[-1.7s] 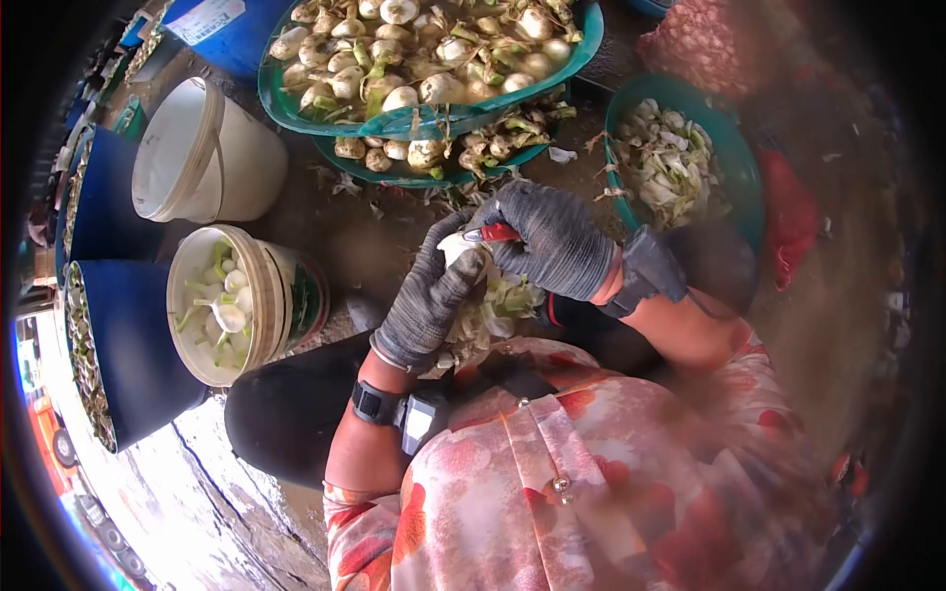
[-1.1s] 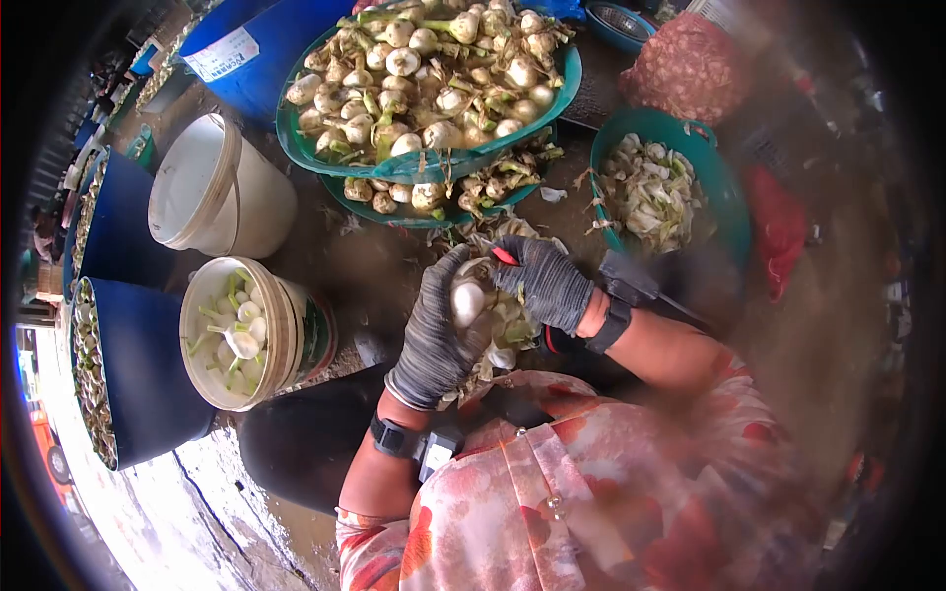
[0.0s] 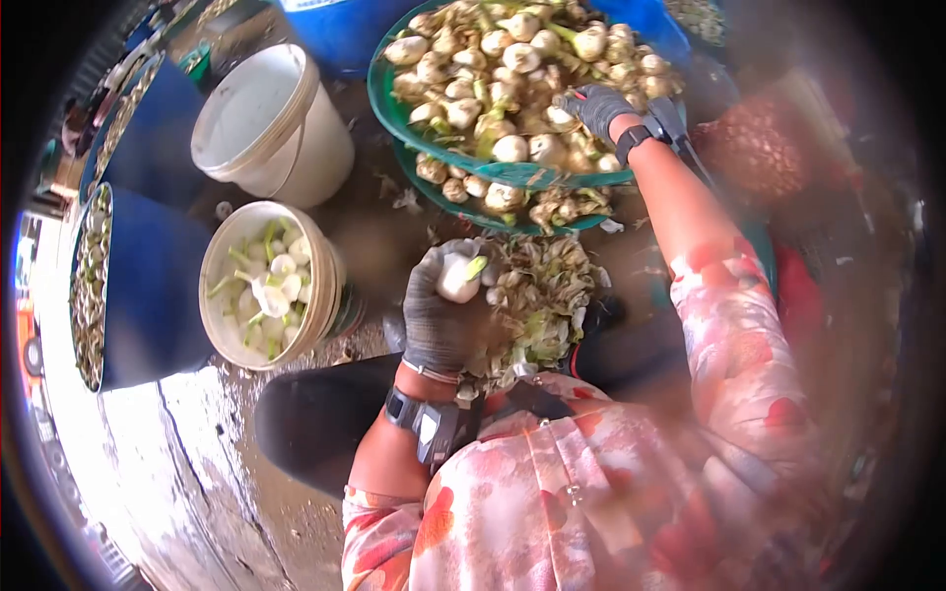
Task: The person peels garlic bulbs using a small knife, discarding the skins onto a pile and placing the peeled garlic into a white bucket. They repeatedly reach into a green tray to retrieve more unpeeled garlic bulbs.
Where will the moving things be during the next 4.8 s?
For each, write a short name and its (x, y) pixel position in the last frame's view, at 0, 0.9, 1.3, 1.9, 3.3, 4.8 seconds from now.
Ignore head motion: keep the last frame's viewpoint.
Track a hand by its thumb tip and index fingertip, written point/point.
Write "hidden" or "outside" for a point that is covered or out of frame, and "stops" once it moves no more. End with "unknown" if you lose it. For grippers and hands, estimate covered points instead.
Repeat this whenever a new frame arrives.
small red-handled knife: (578, 98) (646, 201) (627, 247) (600, 277) (577, 297) (562, 301)
garlic bulb with green stem: (460, 278) (163, 72) hidden hidden hidden hidden
garlic bulb: hidden (577, 255) (564, 259) (538, 270) (553, 328) (199, 121)
left hand: (429, 253)/(467, 245) (163, 88)/(182, 72) (279, 227)/(274, 214) (546, 282)/(527, 252) (571, 356)/(553, 299) (232, 105)/(228, 117)
right hand: (550, 95)/(576, 99) (632, 229)/(624, 206) (616, 225)/(605, 218) (582, 277)/(587, 263) (566, 309)/(573, 293) (565, 308)/(563, 294)

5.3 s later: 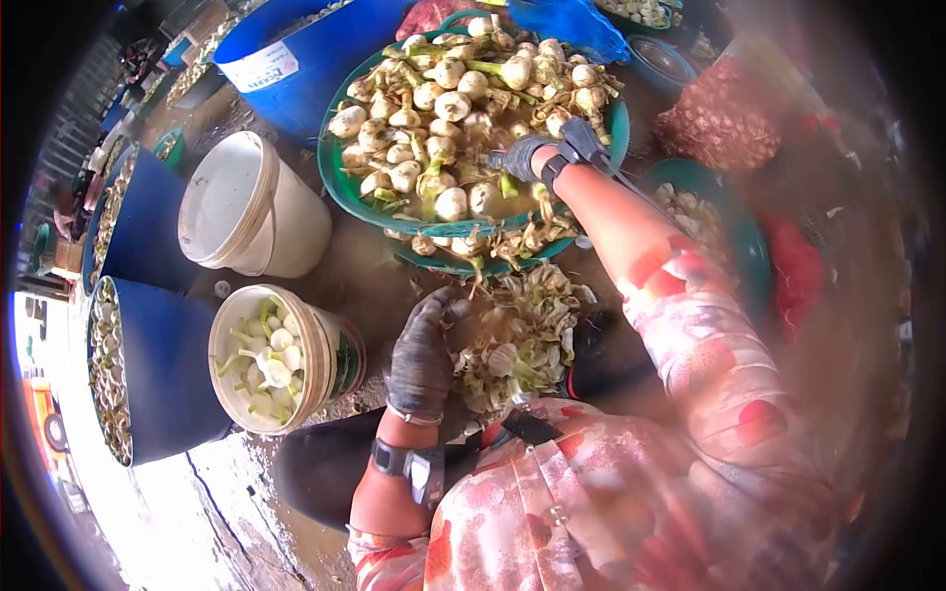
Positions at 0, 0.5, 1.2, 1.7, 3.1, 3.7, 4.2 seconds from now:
small red-handled knife: (530, 293) (534, 224) (532, 306) (562, 283) (535, 319) (534, 330) (525, 318)
garlic bulb: (501, 174) (490, 211) (496, 310) (487, 323) (514, 363) (512, 379) (485, 339)
left hand: (431, 303)/(449, 293) (432, 293)/(463, 264) (501, 323)/(474, 291) (488, 339)/(474, 298) (525, 385)/(512, 322) (525, 397)/(507, 321) (507, 359)/(483, 309)
right hand: (499, 163)/(501, 160) (497, 247)/(503, 174) (525, 313)/(532, 297) (544, 291)/(551, 278) (524, 330)/(528, 315) (514, 350)/(516, 335) (509, 341)/(510, 318)

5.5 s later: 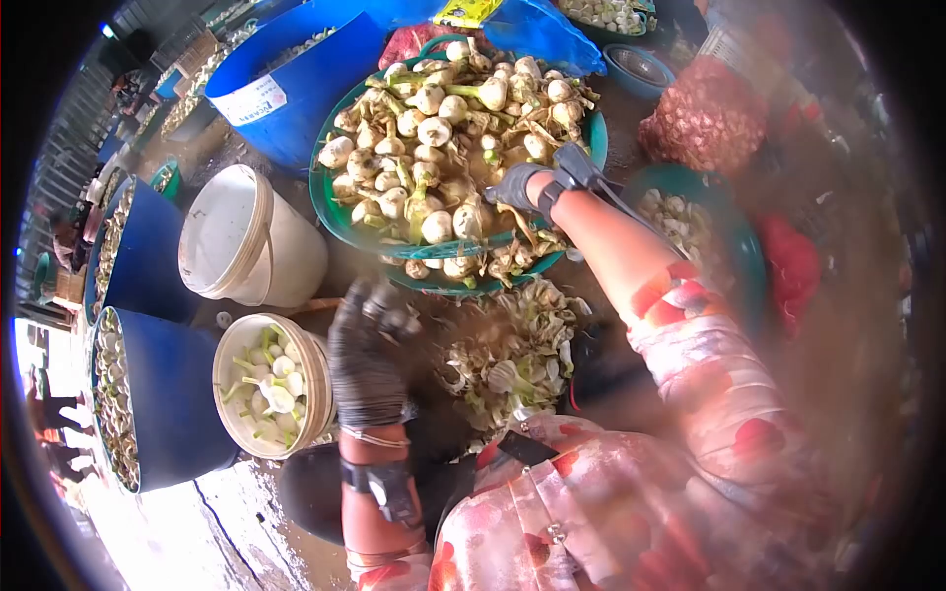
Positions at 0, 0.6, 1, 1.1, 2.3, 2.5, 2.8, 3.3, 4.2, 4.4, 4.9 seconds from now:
small red-handled knife: hidden (525, 294) (556, 288) (546, 303) hidden hidden hidden (518, 339) (582, 268) (534, 342) (521, 348)
garlic bulb with green stem: hidden (485, 278) (477, 303) (481, 303) (482, 337) (492, 351) (487, 348) (491, 342) (479, 351) (488, 354) (485, 359)
left hand: (340, 304)/(365, 279) (460, 307)/(487, 276) (471, 324)/(463, 288) (477, 325)/(463, 293) (464, 345)/(483, 318) (469, 348)/(492, 327) (465, 349)/(488, 324) (495, 357)/(482, 317) (467, 362)/(474, 314) (496, 370)/(487, 320) (493, 376)/(493, 333)
right hand: (487, 198)/(506, 189) (515, 286)/(510, 258) (527, 292)/(529, 272) (520, 304)/(526, 291) (533, 346)/(526, 324) (534, 347)/(521, 328) (543, 351)/(530, 329) (529, 344)/(520, 329) (556, 285)/(560, 263) (514, 347)/(518, 320) (515, 354)/(508, 331)

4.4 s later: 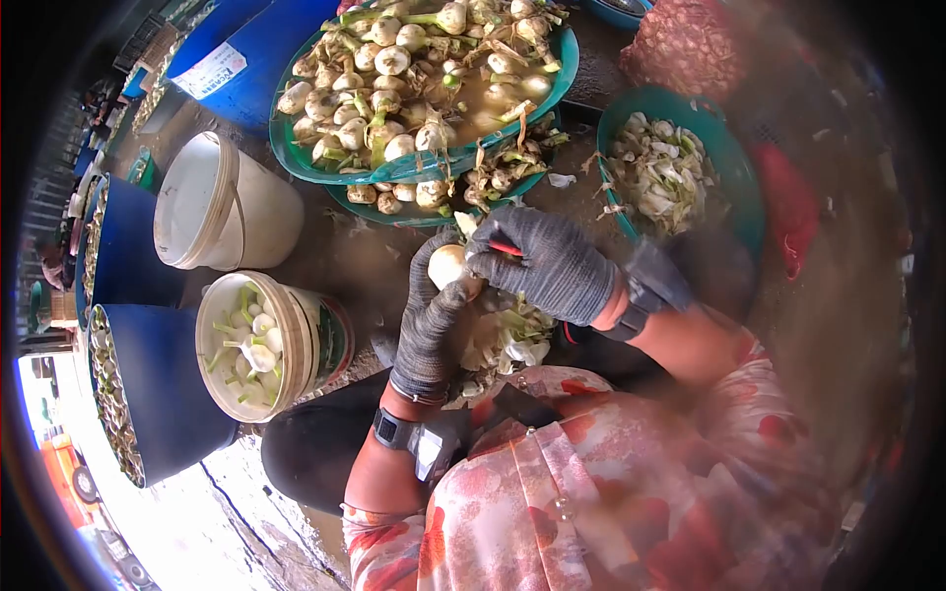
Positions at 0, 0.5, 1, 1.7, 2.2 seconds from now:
small red-handled knife: (503, 248) (489, 258) (492, 234) (471, 300) hidden
garlic bulb with green stem: (451, 267) (448, 273) (470, 271) (313, 250) hidden
left hand: (458, 281)/(450, 232) (454, 289)/(458, 247) (495, 296)/(475, 251) (277, 254)/(306, 227) (250, 219)/(284, 187)
right hand: (479, 256)/(483, 225) (483, 266)/(473, 240) (481, 251)/(491, 234) (469, 300)/(473, 285) (417, 158)/(433, 125)

